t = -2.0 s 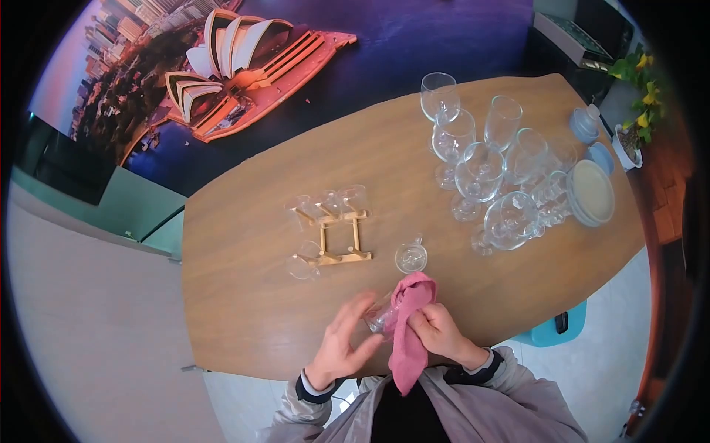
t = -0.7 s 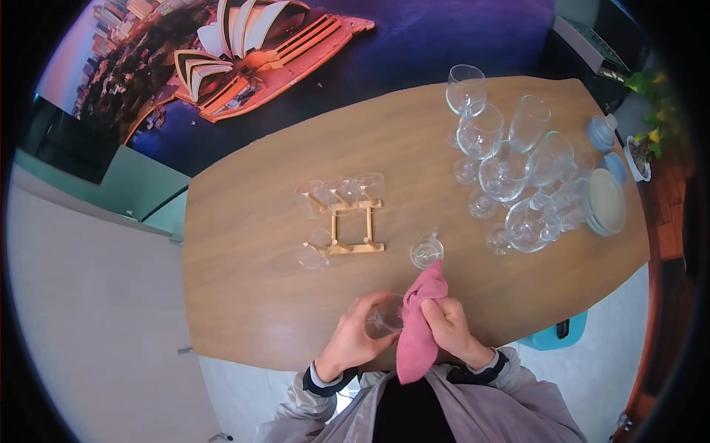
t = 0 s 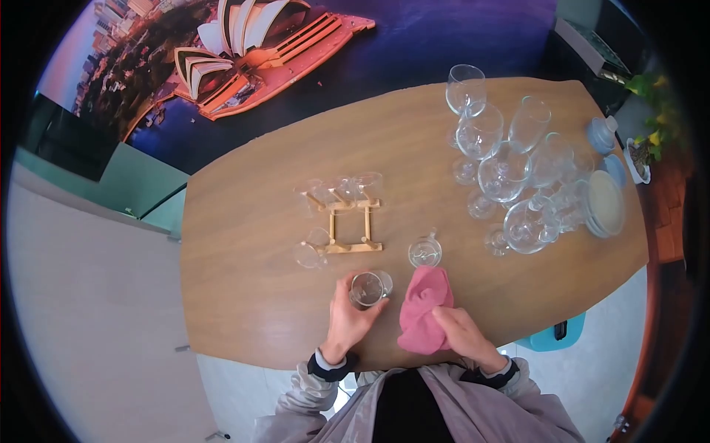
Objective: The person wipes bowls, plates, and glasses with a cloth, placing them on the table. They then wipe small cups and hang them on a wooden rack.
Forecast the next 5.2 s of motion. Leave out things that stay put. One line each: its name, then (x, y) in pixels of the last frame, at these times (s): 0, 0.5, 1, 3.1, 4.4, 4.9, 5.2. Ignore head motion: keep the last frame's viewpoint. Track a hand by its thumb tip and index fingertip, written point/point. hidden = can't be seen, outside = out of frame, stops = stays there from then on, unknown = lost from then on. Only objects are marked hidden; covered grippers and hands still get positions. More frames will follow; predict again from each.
pink cloth: (425, 310) (439, 342) (415, 329) (441, 326) (433, 331) (412, 343) (414, 345)
small glass cup with handle: (369, 289) (381, 271) stops
small glass cup with handle: (312, 249) (312, 249) (306, 255) (387, 326) (399, 321) (387, 328) (389, 329)
left hand: (386, 302)/(361, 273) (389, 290)/(364, 261) (322, 259)/(291, 240) (390, 341)/(382, 306) (399, 331)/(396, 300) (376, 311)/(384, 309) (389, 347)/(390, 310)
right hand: (435, 310)/(421, 320) (456, 336)/(438, 321) (427, 342)/(411, 336) (411, 316)/(408, 292) (413, 332)/(404, 314) (396, 364)/(385, 349) (399, 360)/(388, 339)

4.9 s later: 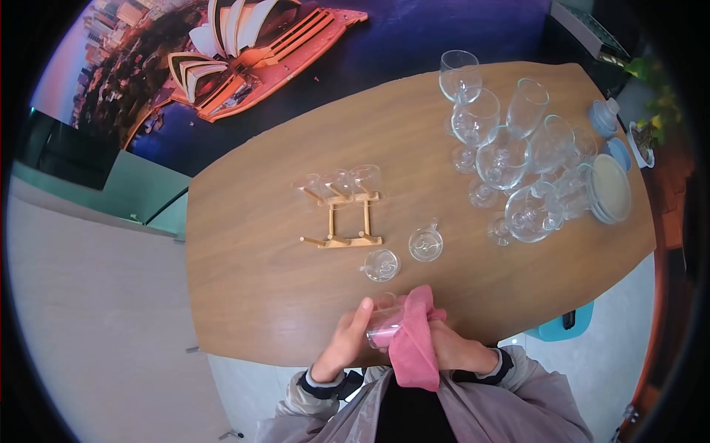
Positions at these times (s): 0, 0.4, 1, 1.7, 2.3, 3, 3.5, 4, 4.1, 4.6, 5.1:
pink cloth: (414, 339) (417, 341) (416, 324) (433, 314) (434, 318) (425, 303) (455, 310) (438, 300) (436, 305) (424, 324) (422, 337)
small glass cup with handle: (386, 324) (389, 324) (365, 317) (324, 276) stops
small glass cup with handle: (307, 189) (307, 189) (307, 189) (307, 189) (292, 187) (392, 313) (427, 308) (398, 297) (409, 299) (401, 312) (395, 317)
left hand: (375, 307)/(385, 304) (391, 343)/(390, 305) (366, 339)/(361, 301) (329, 293)/(306, 260) (302, 196)/(289, 172) (400, 321)/(389, 287) (430, 332)/(419, 297) (408, 310)/(388, 287) (405, 311)/(392, 286) (392, 302)/(402, 295) (394, 336)/(397, 297)
right hand: (397, 361)/(386, 346) (401, 356)/(390, 335) (402, 334)/(399, 311) (424, 335)/(423, 268) (429, 349)/(416, 311) (393, 339)/(393, 290) (420, 321)/(418, 270) (412, 316)/(418, 291) (413, 313)/(415, 299) (418, 323)/(411, 314) (417, 337)/(405, 327)

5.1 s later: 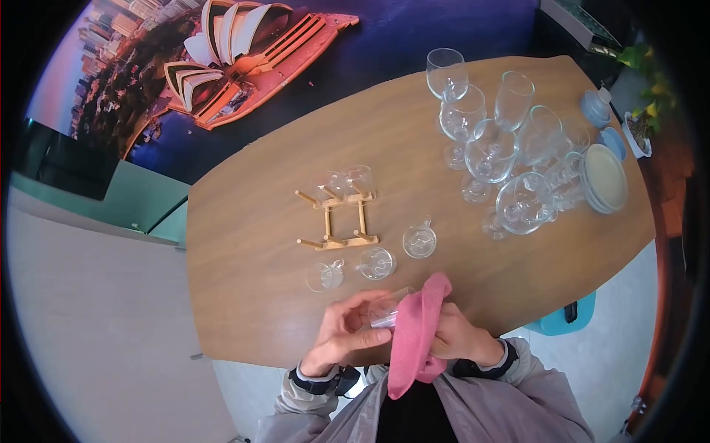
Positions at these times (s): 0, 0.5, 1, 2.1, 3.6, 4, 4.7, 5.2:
pink cloth: (417, 332) (421, 327) (427, 326) (437, 314) (445, 316) (436, 322) (415, 310) (390, 329)
small glass cup with handle: (387, 312) (385, 333) (392, 339) (290, 317) hidden hidden (282, 283) (282, 283)
small glass cup with handle: (328, 185) (328, 185) (328, 185) (328, 185) (336, 182) (336, 183) (359, 320) (365, 336)
left hand: (388, 332)/(390, 293) (364, 315)/(397, 308) (409, 365)/(414, 307) (310, 326)/(273, 301) (362, 201)/(353, 165) (371, 195)/(354, 166) (374, 341)/(344, 302) (378, 356)/(357, 324)
right hand: (412, 333)/(400, 323) (396, 351)/(387, 325) (410, 351)/(403, 319) (447, 309)/(422, 288) (440, 318)/(415, 298) (430, 324)/(410, 303) (398, 333)/(384, 303) (374, 339)/(371, 334)

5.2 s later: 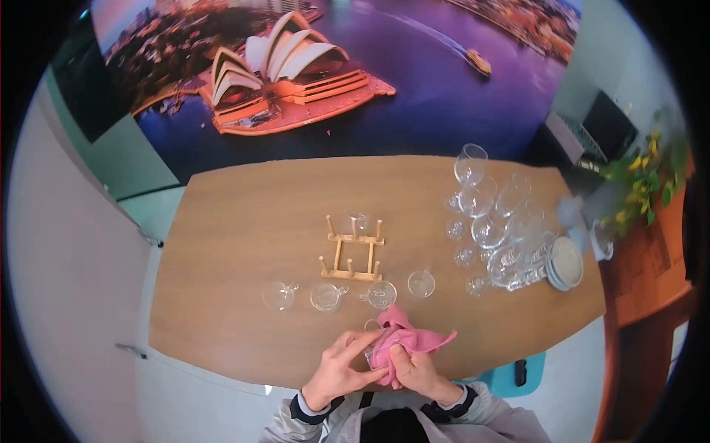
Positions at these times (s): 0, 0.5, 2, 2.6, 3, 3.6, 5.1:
pink cloth: (402, 343) (366, 355) (431, 310) (431, 299) (429, 311) (396, 347) (472, 315)
small glass cup with handle: (377, 348) (338, 366) (404, 316) (413, 338) (422, 341) (248, 326) hidden
left hand: (386, 368)/(379, 332) (336, 360)/(353, 366) (403, 317)/(405, 322) (433, 354)/(420, 320) (429, 351)/(418, 321) (265, 330)/(239, 319) (366, 225)/(351, 196)
right hand: (388, 349)/(379, 349) (351, 368)/(346, 364) (413, 345)/(397, 327) (432, 333)/(417, 306) (448, 324)/(422, 319) (418, 361)/(415, 361) (461, 328)/(461, 310)

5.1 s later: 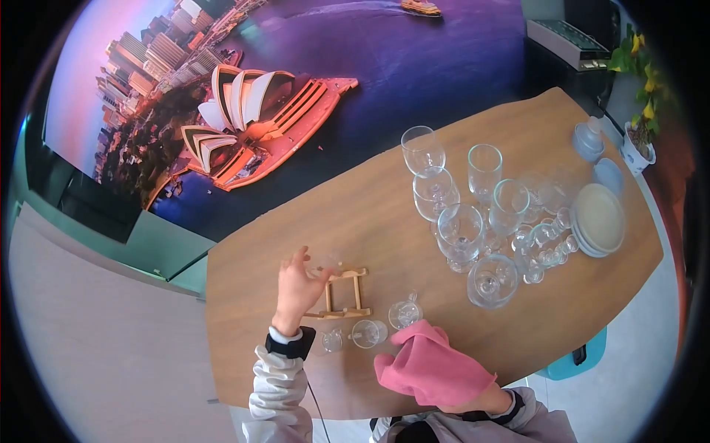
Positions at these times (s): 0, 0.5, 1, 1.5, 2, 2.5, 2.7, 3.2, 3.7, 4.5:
pink cloth: (430, 367) (417, 363) (412, 350) (407, 355) (410, 361) (411, 359) (412, 360) (412, 366) stops
small glass cup with handle: (323, 266) (374, 376) (387, 375) (371, 363) (376, 364) (379, 375) (380, 373) (386, 379) (378, 376) (378, 373)
left hand: (327, 272)/(305, 248) (395, 392)/(378, 354) (403, 394)/(381, 361) (392, 383)/(350, 356) (386, 386)/(366, 359) (387, 393)/(372, 360) (381, 388)/(380, 362) (377, 389)/(378, 362) (369, 380)/(372, 364) (374, 390)/(375, 364)
right hand: (418, 382)/(407, 368) (392, 394)/(388, 366) (403, 363)/(399, 345) (394, 377)/(389, 360) (394, 370)/(391, 359) (395, 372)/(390, 362) (395, 368)/(390, 365) (401, 367)/(392, 374) (391, 372)/(385, 374) (392, 371)/(388, 371)

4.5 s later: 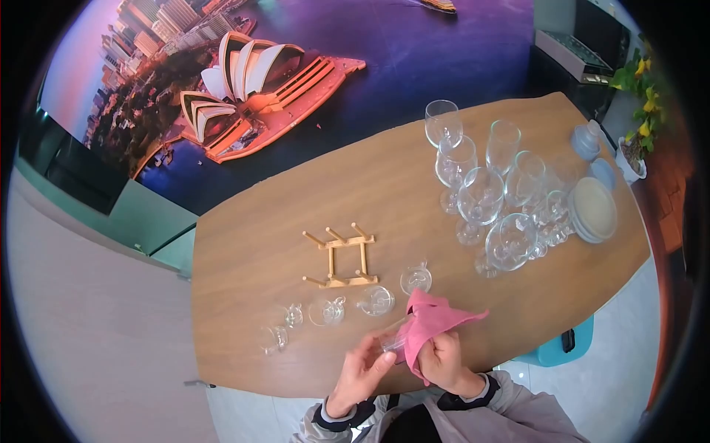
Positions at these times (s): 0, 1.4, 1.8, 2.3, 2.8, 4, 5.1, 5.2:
pink cloth: (430, 327) (408, 334) (409, 331) (409, 327) (416, 325) (410, 271) (389, 200) (388, 213)
small glass cup with handle: (394, 339) (379, 345) (381, 343) (390, 349) (394, 363) (356, 378) (344, 362) (331, 362)
left hand: (394, 356)/(391, 330) (371, 345)/(379, 326) (385, 350)/(384, 326) (400, 365)/(389, 328) (392, 381)/(395, 342) (357, 397)/(353, 359) (355, 378)/(336, 345) (341, 376)/(320, 344)
right hand: (415, 333)/(409, 334) (394, 356)/(381, 348) (398, 344)/(387, 335) (411, 326)/(401, 342) (423, 308)/(409, 323) (402, 295)/(405, 264) (397, 205)/(394, 188) (396, 220)/(393, 202)

